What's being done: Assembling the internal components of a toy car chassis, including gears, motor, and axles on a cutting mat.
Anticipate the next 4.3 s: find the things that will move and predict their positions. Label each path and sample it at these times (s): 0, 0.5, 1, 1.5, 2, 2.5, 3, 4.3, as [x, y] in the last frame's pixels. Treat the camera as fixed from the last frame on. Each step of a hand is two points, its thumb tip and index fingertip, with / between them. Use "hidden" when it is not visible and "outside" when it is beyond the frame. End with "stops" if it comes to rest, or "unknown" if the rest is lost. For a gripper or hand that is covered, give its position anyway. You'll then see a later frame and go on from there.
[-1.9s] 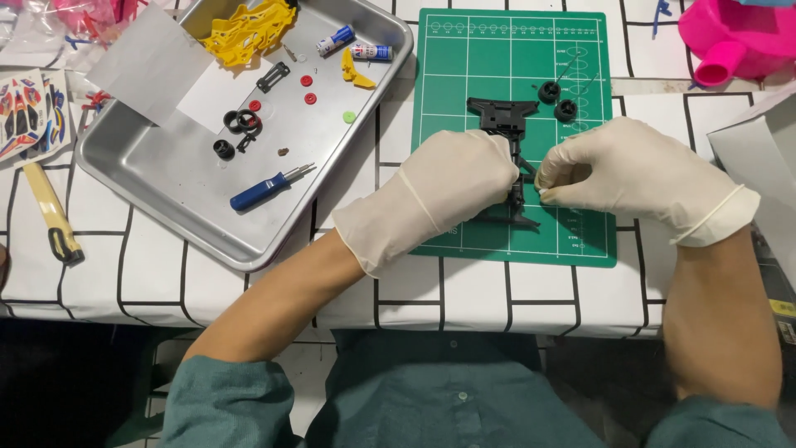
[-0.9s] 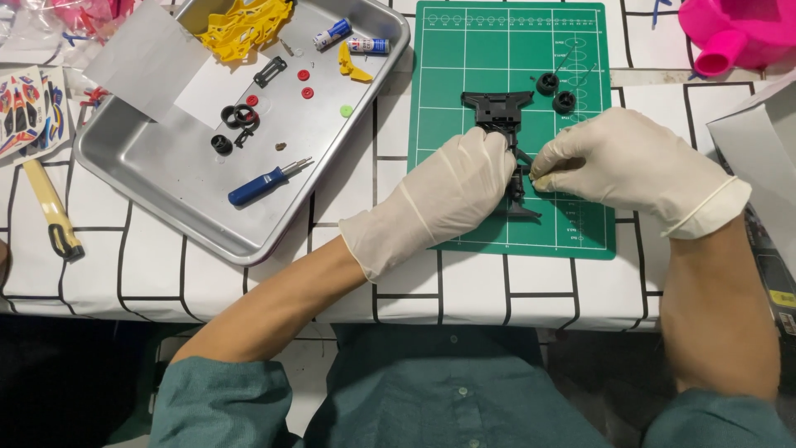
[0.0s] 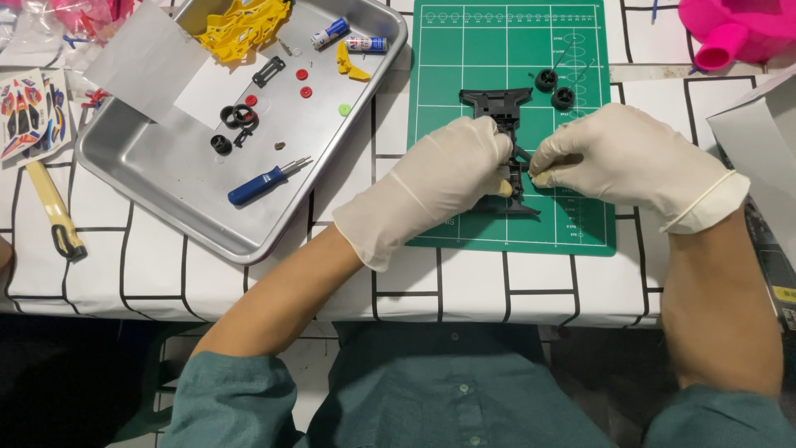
small silver motor with blue end cap: hidden hidden hidden hidden [505, 135] [501, 138] [500, 143] [491, 145]
left hand: [507, 186]/[488, 170] [478, 157]/[489, 178] [473, 157]/[482, 176] [493, 155]/[489, 169] [502, 149]/[511, 121] [508, 156]/[514, 124] [515, 160]/[516, 134] [501, 156]/[499, 133]
right hand: [542, 180]/[540, 176] [542, 181]/[540, 176] [542, 180]/[540, 177] [541, 182]/[540, 180] [546, 173]/[544, 164] [538, 161]/[539, 130] [525, 158]/[533, 132] [507, 148]/[515, 140]

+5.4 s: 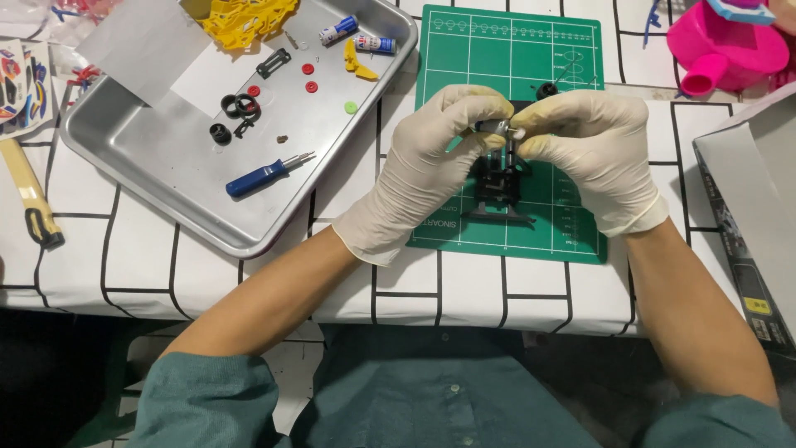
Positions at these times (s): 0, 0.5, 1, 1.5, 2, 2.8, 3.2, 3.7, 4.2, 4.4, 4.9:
small silver motor with blue end cap: [493, 127] [501, 126] [500, 127] [497, 125] [500, 152] [496, 156] [494, 156] [500, 136] [507, 155] stops
tiny white pinion gear: [519, 133] [536, 123] [526, 125] [527, 126] [526, 161] hidden hidden [525, 142] [528, 168] [528, 175] [530, 163]
left hand: [500, 131]/[505, 115] [509, 141]/[514, 108] [513, 141]/[513, 106] [513, 139]/[513, 110] [507, 159]/[514, 143] [496, 159]/[511, 150] [497, 161]/[510, 149] [511, 145]/[523, 130] [516, 168]/[528, 156] [518, 173]/[529, 162] [518, 166]/[527, 149]
right hand: [512, 148]/[524, 119] [525, 128]/[534, 111] [522, 127]/[532, 113] [525, 132]/[537, 113] [521, 164]/[529, 141] [514, 170]/[528, 153] [516, 154]/[523, 156] [529, 161]/[550, 125] [517, 183]/[533, 148] [511, 183]/[531, 155] [527, 168]/[540, 139]

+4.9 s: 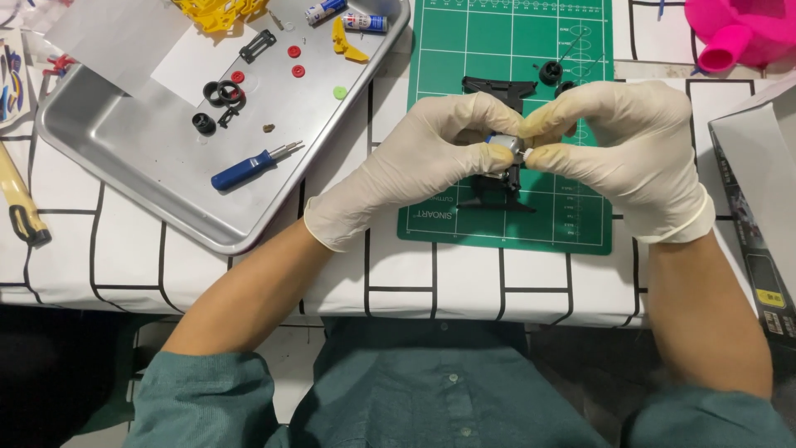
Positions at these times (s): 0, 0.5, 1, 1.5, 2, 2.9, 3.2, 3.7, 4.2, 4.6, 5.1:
small silver motor with blue end cap: [504, 146] [510, 142] [548, 107] [540, 114] [532, 132] [497, 169] stops
left hand: [515, 158]/[524, 139] [517, 154]/[515, 104] [483, 226]/[495, 155] [490, 222]/[481, 167] [485, 222]/[491, 133] [478, 201]/[472, 152] [477, 197]/[474, 156] [474, 161]/[475, 155] [473, 161]/[470, 159] [469, 158]/[469, 157] [501, 169]/[487, 159]
right hand: [525, 159]/[539, 128] [493, 159]/[498, 122] [535, 113]/[545, 81] [528, 124]/[536, 89] [526, 145]/[523, 111] [494, 178]/[492, 159] [496, 177]/[492, 158] [496, 177]/[490, 165] [493, 175]/[488, 169] [493, 177]/[488, 167] [508, 172]/[505, 166]

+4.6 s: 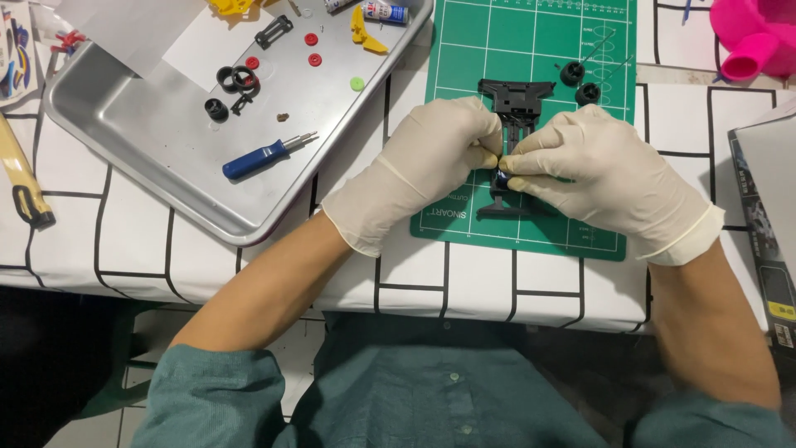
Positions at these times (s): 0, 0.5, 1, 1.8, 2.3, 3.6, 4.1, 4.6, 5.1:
left hand: [486, 158]/[487, 158] [519, 171]/[505, 160] [518, 168]/[504, 156] [513, 184]/[505, 159] stops
right hand: [511, 179]/[506, 168] [526, 175]/[524, 168] [529, 177]/[523, 164] [547, 182]/[543, 167] [541, 180]/[534, 170] [541, 186]/[536, 171] [539, 185]/[537, 171] [535, 174]/[540, 168] [531, 174]/[541, 171]

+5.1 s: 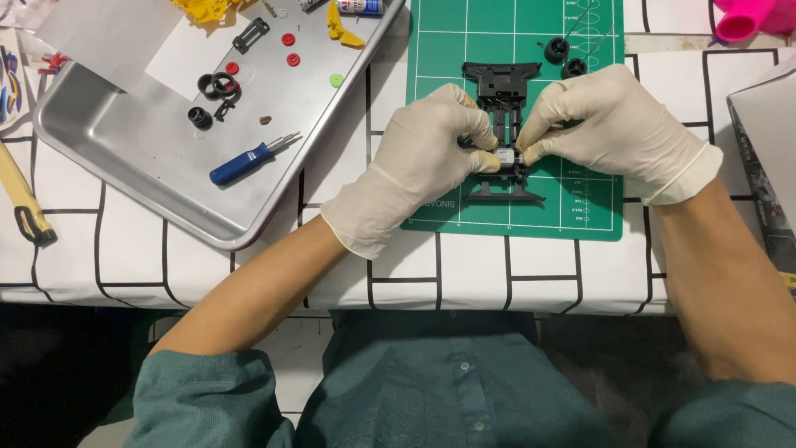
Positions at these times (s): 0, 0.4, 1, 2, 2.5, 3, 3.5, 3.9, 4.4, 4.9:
black wheel on a metal axle: [575, 70] [575, 70] [575, 70] [575, 70] [575, 70] [575, 70] [575, 70] [575, 70] [573, 106] [571, 142]
left hand: [498, 169]/[492, 147] [499, 169]/[491, 147] [503, 169]/[492, 149] [504, 129]/[511, 115] [439, 67]/[425, 68] [330, 78]/[339, 74] [391, 60]/[399, 55] [505, 113]/[518, 96] [484, 105]/[498, 92] [472, 117]/[498, 113]
right hand: [518, 157]/[527, 152] [520, 158]/[528, 154] [542, 157]/[527, 144] [544, 113]/[536, 85] [583, 83]/[582, 94] outside/[653, 21] [604, 58]/outside [578, 64]/[580, 31] [589, 72]/[569, 62] [581, 147]/[568, 140]

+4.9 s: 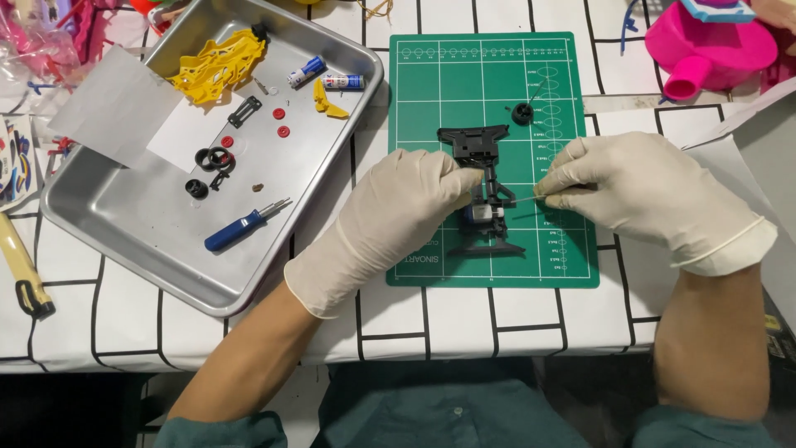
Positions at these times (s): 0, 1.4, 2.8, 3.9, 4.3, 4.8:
black wheel on a metal axle: [542, 197] [546, 213] [557, 208] [553, 211] [547, 213] [546, 214]
left hand: [448, 182]/[470, 179] [496, 223]/[476, 218] [504, 201]/[486, 218] [495, 253]/[495, 217] [495, 248]/[500, 216] [492, 254]/[502, 217]
right hand: [551, 204]/[538, 197] [545, 221]/[531, 218] [545, 219]/[538, 216] [546, 213]/[533, 214] [550, 211]/[535, 212] [552, 208]/[537, 213]

